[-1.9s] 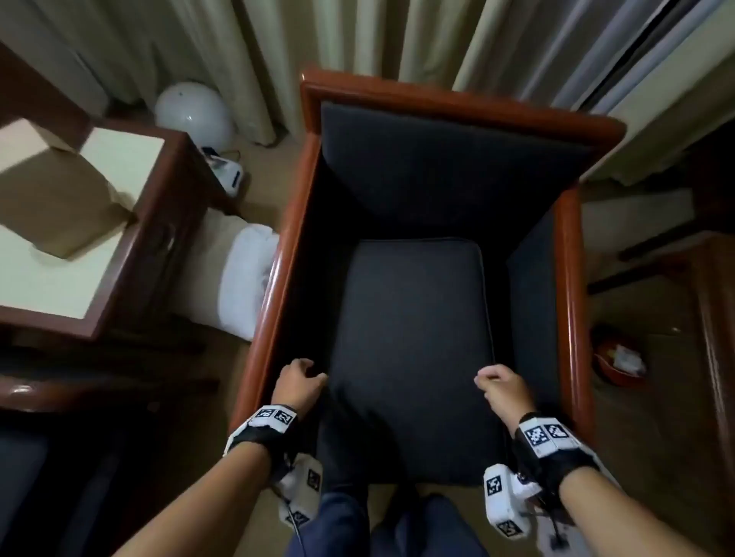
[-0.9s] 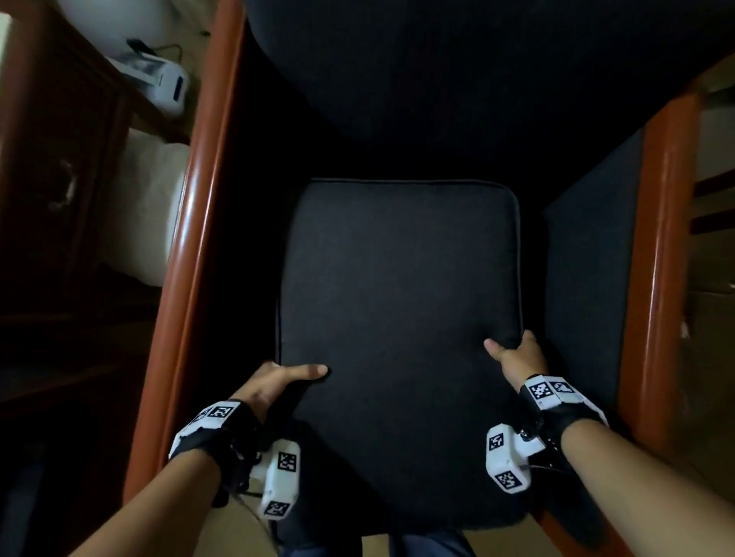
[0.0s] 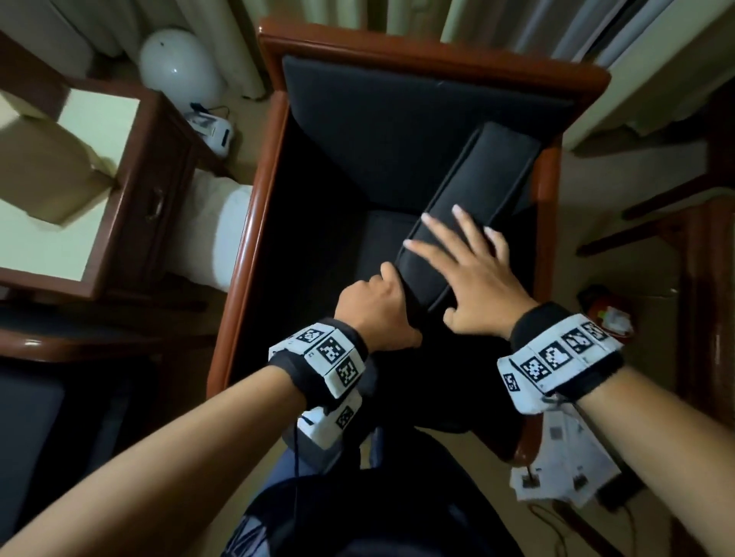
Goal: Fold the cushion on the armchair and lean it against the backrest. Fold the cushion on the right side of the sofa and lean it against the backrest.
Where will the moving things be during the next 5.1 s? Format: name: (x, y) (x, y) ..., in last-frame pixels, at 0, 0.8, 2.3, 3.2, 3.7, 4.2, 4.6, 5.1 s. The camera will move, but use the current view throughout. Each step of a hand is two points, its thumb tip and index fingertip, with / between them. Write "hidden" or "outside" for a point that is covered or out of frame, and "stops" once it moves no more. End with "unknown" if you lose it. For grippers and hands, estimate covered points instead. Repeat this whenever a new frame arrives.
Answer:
dark grey square cushion: (459, 264) (437, 302) (403, 203) hidden hidden hidden hidden hidden
dark grey zippered cushion: (23, 431) (23, 431) (23, 431) (23, 431) (23, 431) (23, 431) (53, 448) (73, 443)
left hand: (422, 333)/(389, 280) (349, 381)/(334, 298) unknown
right hand: (450, 312)/(410, 240) (459, 296)/(436, 259) unknown

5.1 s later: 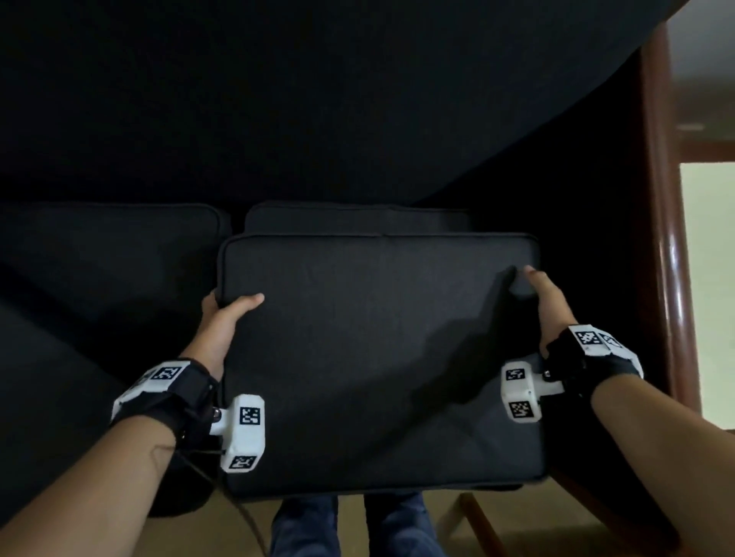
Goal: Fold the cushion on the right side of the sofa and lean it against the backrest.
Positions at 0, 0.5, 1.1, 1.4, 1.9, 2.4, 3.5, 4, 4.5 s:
dark grey zippered cushion: (381, 358) (401, 383) (383, 379) (410, 402) (447, 445) (330, 375) (422, 329) (293, 333) (379, 327)
left hand: (258, 295)/(237, 286) (67, 345)/(154, 319) (47, 445)/(23, 381) (47, 497)/(4, 427) outside/(74, 450) unknown
right hand: (533, 271)/(531, 284) outside/(638, 318) (541, 492)/(543, 424) outside/(173, 394) outside/(246, 515) unknown

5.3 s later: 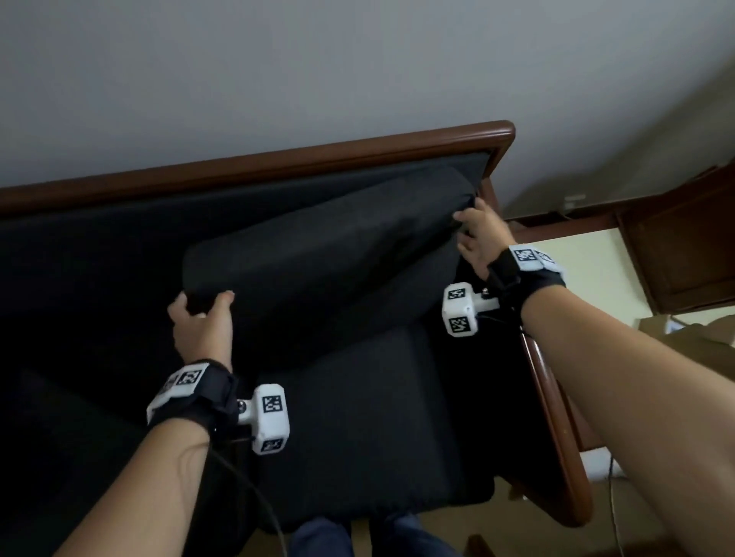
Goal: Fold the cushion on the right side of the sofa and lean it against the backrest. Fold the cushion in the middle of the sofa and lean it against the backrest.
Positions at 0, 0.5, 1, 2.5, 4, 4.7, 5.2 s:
dark grey zippered cushion: (333, 270) (340, 266) (356, 279) stops
dark grey zippered cushion: (57, 465) (57, 465) (57, 465) (57, 465) outside outside (85, 543)
left hand: (225, 291)/(197, 292) (256, 330)/(247, 323) unknown
right hand: (454, 219)/(465, 201) (452, 289)/(456, 273) unknown

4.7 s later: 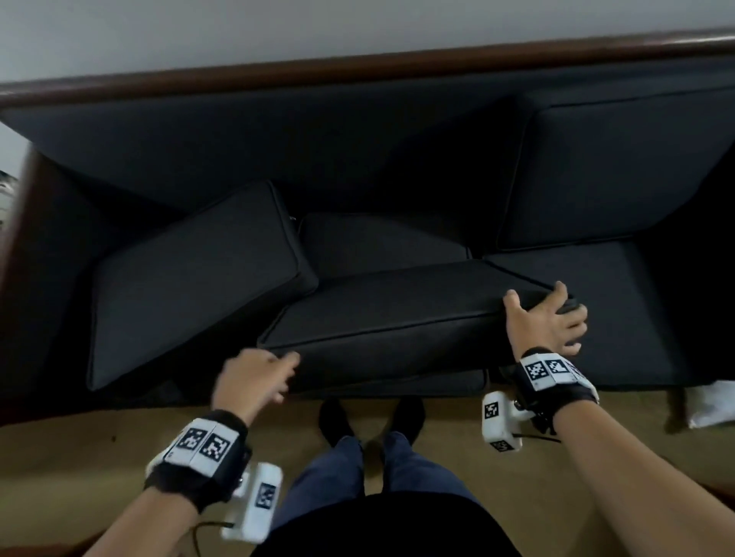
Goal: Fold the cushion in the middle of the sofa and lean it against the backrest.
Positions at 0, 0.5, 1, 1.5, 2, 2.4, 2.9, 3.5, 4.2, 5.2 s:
dark grey zippered cushion: (419, 322) (420, 342) (408, 357) (409, 361) (440, 352) (434, 329) (434, 312) (450, 317) (444, 272) (413, 197)
left hand: (295, 352)/(290, 374) (338, 371)/(319, 379) (333, 333)/(313, 337) (337, 343)/(321, 348) (377, 342)/(356, 349) (396, 309)/(377, 315) (402, 276)/(382, 281) (332, 263)/(336, 293) (363, 272)/(338, 207) (331, 88)/(312, 94)
right hand: (512, 293)/(559, 288) (510, 332)/(542, 334) (475, 299)/(497, 296) (494, 297)/(518, 318) (530, 311)/(562, 322) (525, 374)/(534, 382) (531, 354)/(515, 374) (511, 274)/(521, 303) (589, 225)/(648, 221) (542, 133)/(561, 137)

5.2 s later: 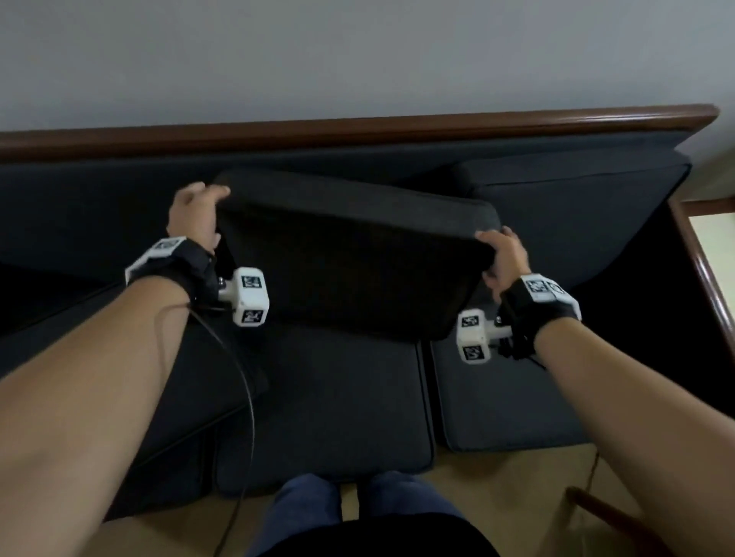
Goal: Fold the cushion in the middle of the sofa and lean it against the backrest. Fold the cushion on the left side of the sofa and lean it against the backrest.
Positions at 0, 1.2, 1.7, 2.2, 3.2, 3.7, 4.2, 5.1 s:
dark grey zippered cushion: (350, 258) (369, 244) stops
dark grey zippered cushion: (172, 396) (172, 396) (172, 396) (172, 396) (142, 392) (44, 412) (10, 408) outside

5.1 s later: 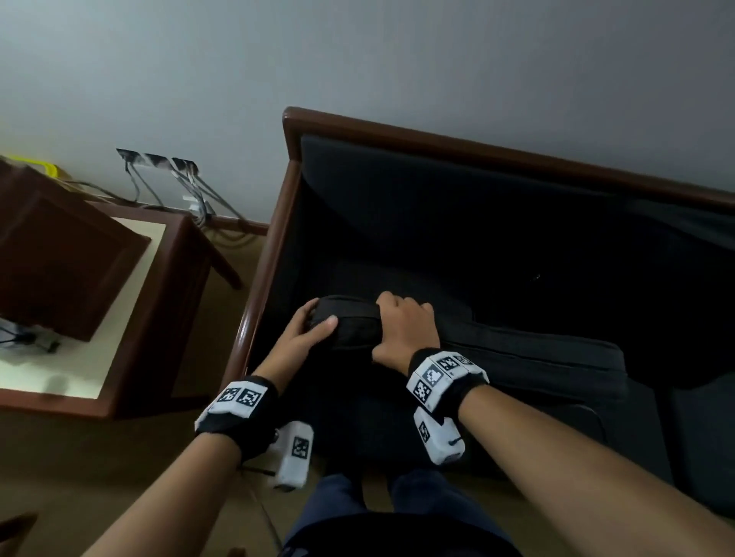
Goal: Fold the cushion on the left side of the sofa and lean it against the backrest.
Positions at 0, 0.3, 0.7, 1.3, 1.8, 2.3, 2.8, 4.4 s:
dark grey zippered cushion: (459, 368) (419, 299) (396, 285) (466, 284) (534, 300) (438, 309) (456, 317) (407, 218)
left hand: (338, 319)/(325, 299) (375, 341)/(362, 244) (435, 321)/(424, 227) (432, 305)/(429, 212) (491, 305)/(460, 235) (511, 344)/(495, 269) (341, 255)/(327, 267) unknown
right hand: (376, 347)/(379, 311) (455, 327)/(488, 282) (494, 326)/(514, 277) (500, 323)/(518, 251) (590, 334)/(612, 282) (554, 356)/(567, 298) (596, 321)/(596, 315) unknown

